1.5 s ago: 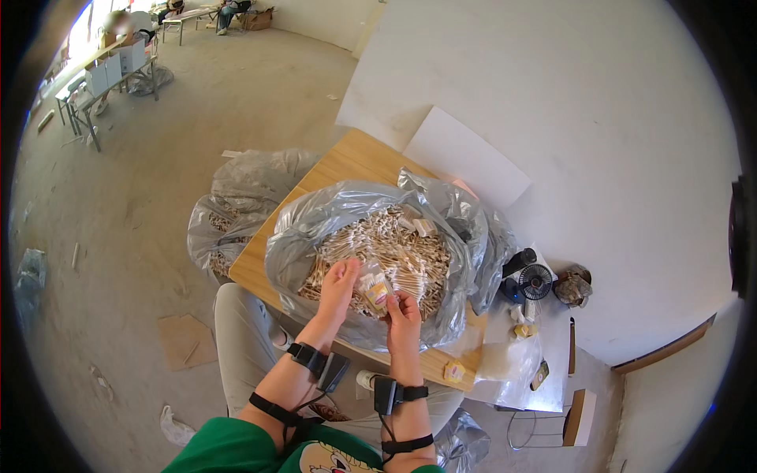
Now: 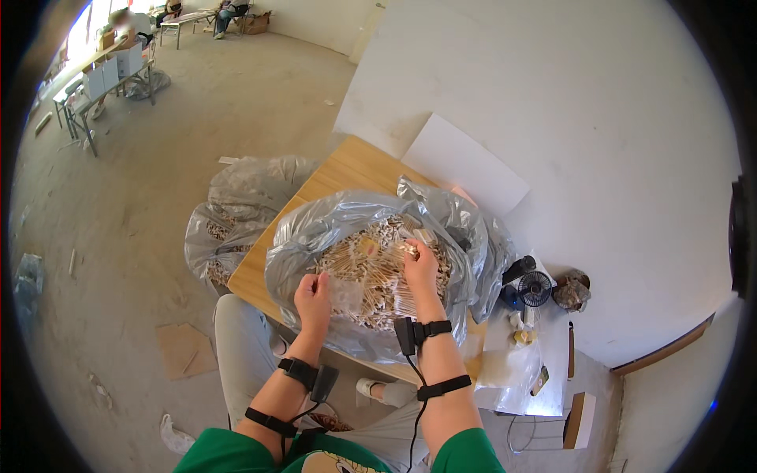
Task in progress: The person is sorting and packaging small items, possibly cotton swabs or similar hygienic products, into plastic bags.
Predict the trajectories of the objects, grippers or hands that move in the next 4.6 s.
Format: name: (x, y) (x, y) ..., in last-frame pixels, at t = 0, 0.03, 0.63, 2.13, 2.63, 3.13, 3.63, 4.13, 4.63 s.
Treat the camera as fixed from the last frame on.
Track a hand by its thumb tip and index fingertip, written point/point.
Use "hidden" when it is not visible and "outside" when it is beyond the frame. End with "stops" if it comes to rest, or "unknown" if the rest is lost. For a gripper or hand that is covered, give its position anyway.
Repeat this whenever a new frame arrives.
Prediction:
small clear zip bag: (345, 294) (345, 295) (344, 301) (423, 362) (459, 342) (457, 345) (457, 345) hidden hidden
small clear zip bag: (425, 235) (425, 235) (425, 235) (425, 235) (425, 235) (416, 232) (416, 259) (396, 337) (401, 324)
yellow label card: (369, 246) (362, 246) (361, 244) (453, 379) stops
bunch of cotton swabs: (421, 236) (421, 236) (421, 236) (421, 236) (421, 236) (420, 247) (420, 261) (396, 341) (404, 330)
left hand: (322, 274)/(323, 284) (323, 274)/(324, 285) (325, 278)/(324, 291) (420, 338)/(415, 346) (408, 262)/(403, 261) (416, 245)/(413, 240) (398, 264)/(397, 261) (389, 333)/(390, 327) (382, 325)/(378, 327)
right hand: (404, 253)/(409, 245) (403, 255)/(409, 246) (364, 245)/(372, 235) (431, 368)/(436, 358) (442, 345)/(451, 340) (452, 364)/(461, 360) (442, 327)/(445, 322) (401, 336)/(404, 332) (407, 332)/(425, 324)

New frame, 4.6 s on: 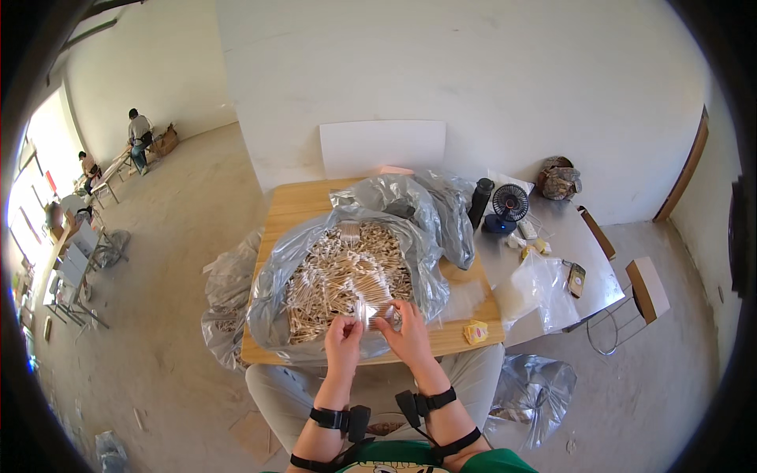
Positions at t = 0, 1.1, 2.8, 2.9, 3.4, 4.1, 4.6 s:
small clear zip bag: (371, 313) (375, 338) (373, 333) (373, 333) (361, 316) (355, 325) (328, 321)
yellow label card: hidden hidden hidden hidden (364, 321) (376, 322) (383, 252)
bunch of cotton swabs: (376, 317) hidden (374, 337) (373, 338) (365, 323) (375, 323) (382, 255)
left hand: (360, 323)/(358, 326) (374, 331)/(375, 337) (372, 332)/(368, 327) (371, 331)/(368, 326) (344, 306)/(345, 310) (332, 311)/(330, 329) (304, 313)/(310, 324)
right hand: (384, 317)/(395, 302) (382, 335)/(382, 325) (381, 325)/(380, 321) (380, 325)/(379, 321) (381, 314)/(377, 314) (388, 304)/(389, 311) (393, 243)/(393, 252)

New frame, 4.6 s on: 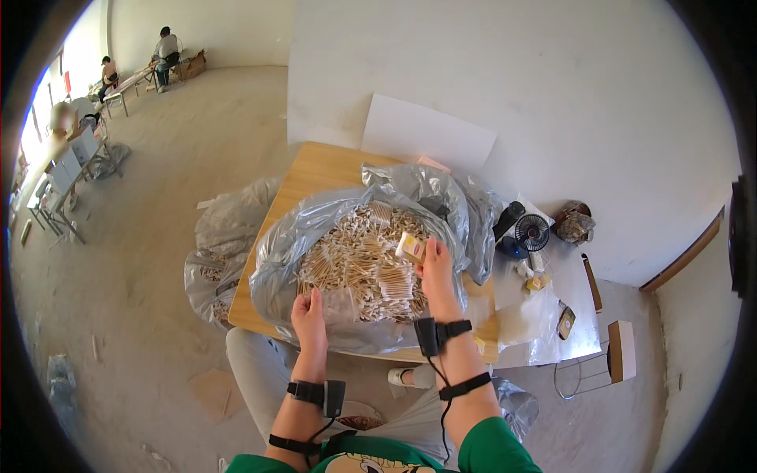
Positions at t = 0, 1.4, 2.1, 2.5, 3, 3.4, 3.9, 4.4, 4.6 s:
small clear zip bag: (338, 305) (339, 318) (381, 325) (426, 350) (431, 325) (459, 316) hidden hidden hidden
yellow label card: (412, 247) (412, 233) (468, 347) stops
bunch of cotton swabs: (410, 250) (406, 229) hidden hidden hidden hidden hidden hidden hidden
left hand: (314, 290)/(317, 303) (315, 298)/(319, 310) (358, 307)/(359, 316) (417, 331)/(413, 334) (395, 300)/(392, 302) (366, 249)/(365, 246) (380, 220)/(371, 221) (372, 213)/(363, 215) (364, 223)/(360, 222)
right hand: (425, 242)/(421, 250) (418, 236)/(417, 237) (472, 345)/(471, 346) (449, 349)/(449, 343) (437, 329)/(448, 323) (412, 329)/(421, 312) (407, 328)/(416, 310) (415, 325)/(430, 307) (430, 322)/(444, 309)

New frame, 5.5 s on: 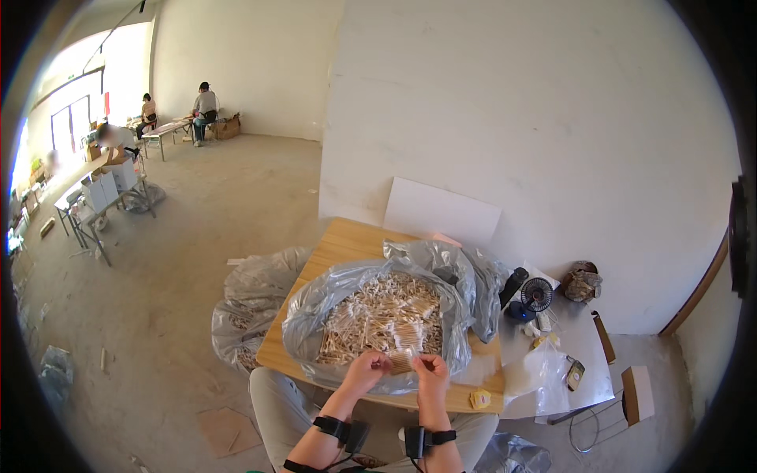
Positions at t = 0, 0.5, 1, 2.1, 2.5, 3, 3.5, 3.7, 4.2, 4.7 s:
bunch of cotton swabs: (400, 364) (403, 349) hidden hidden (409, 362) (398, 362) (403, 380) (402, 379) (397, 378) (396, 373)
right hand: (415, 360)/(419, 359) (401, 368)/(400, 364) (402, 370)/(403, 362) (409, 370)/(409, 357) (421, 365)/(421, 358) (411, 362)/(413, 356) (418, 359)/(417, 363) (424, 359)/(422, 364) (411, 362)/(409, 364) (413, 355)/(410, 359)

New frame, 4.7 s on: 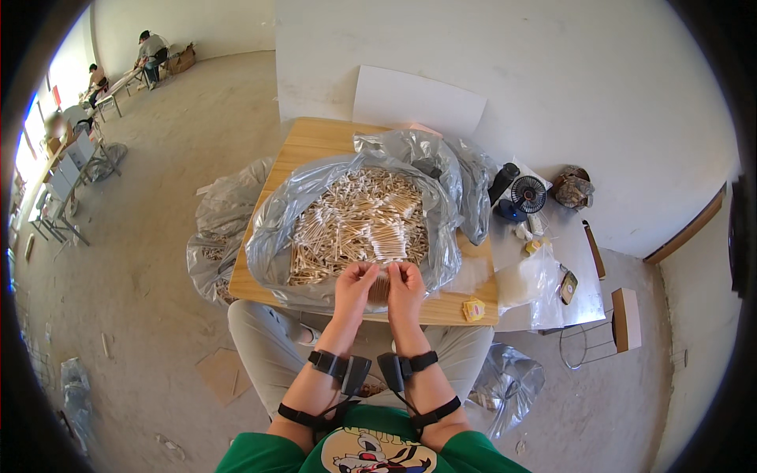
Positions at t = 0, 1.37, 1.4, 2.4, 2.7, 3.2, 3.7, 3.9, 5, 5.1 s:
small clear zip bag: (378, 284) (351, 234) (351, 232) (343, 236) (340, 246) (357, 261) (340, 263) (358, 271) (429, 284) (420, 286)
yellow label card: hidden (347, 232) (347, 230) (341, 239) (342, 247) (361, 268) (440, 290) (472, 309) (479, 306) (479, 306)
bunch of cotton swabs: (378, 289) (374, 230) (373, 227) (385, 196) (385, 196) hidden hidden hidden hidden hidden
left hand: (370, 264)/(370, 264) (326, 227)/(323, 243) (323, 227)/(322, 243) (330, 222)/(323, 227) (325, 226)/(316, 237) (348, 236)/(338, 243) (317, 241)/(307, 258) (337, 250)/(330, 266) (407, 277)/(406, 266) (404, 277)/(404, 267)
right hand: (396, 265)/(393, 269) (384, 208)/(386, 216) (382, 205)/(384, 212) (374, 226)/(361, 230) (368, 246)/(359, 250) (370, 266)/(367, 266) (449, 288)/(447, 281) (478, 306)/(478, 304) (443, 294)/(451, 289) (431, 287)/(443, 281)

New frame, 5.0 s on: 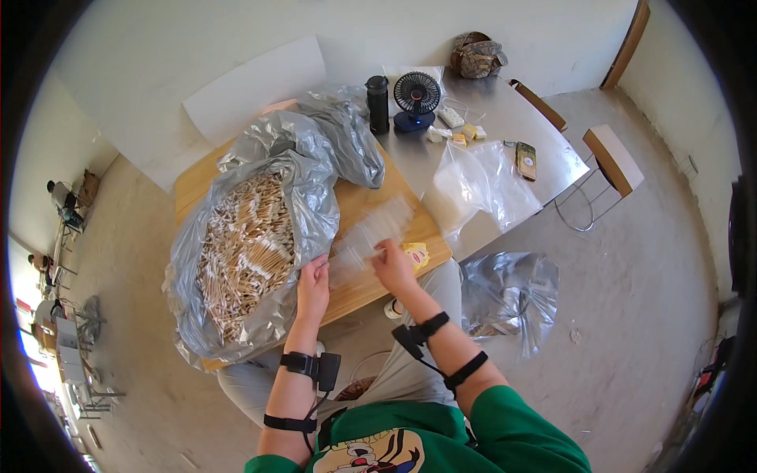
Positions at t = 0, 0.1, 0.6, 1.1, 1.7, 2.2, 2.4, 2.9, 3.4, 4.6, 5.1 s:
stack of clear plastic bags: (378, 228) (378, 228) (382, 227) (377, 228) (374, 228) (368, 224) (375, 226) (377, 213) (383, 218) (389, 217) (380, 224)
left hand: (323, 267)/(319, 256) (321, 269)/(317, 258) (339, 293)/(338, 275) (370, 275)/(353, 249) (379, 254)/(359, 235) (376, 255)/(357, 235) (375, 252)/(352, 240) (378, 232)/(365, 212) (377, 241)/(363, 217) (397, 234)/(388, 204) (377, 246)/(352, 211)
right hand: (374, 258)/(380, 249) (357, 259)/(366, 246) (351, 274)/(361, 263) (383, 221)/(404, 196) (374, 220)/(398, 211) (366, 245)/(385, 218) (384, 237)/(395, 216) (390, 225)/(392, 202) (392, 232)/(398, 207) (390, 240)/(392, 213) (393, 241)/(392, 219)

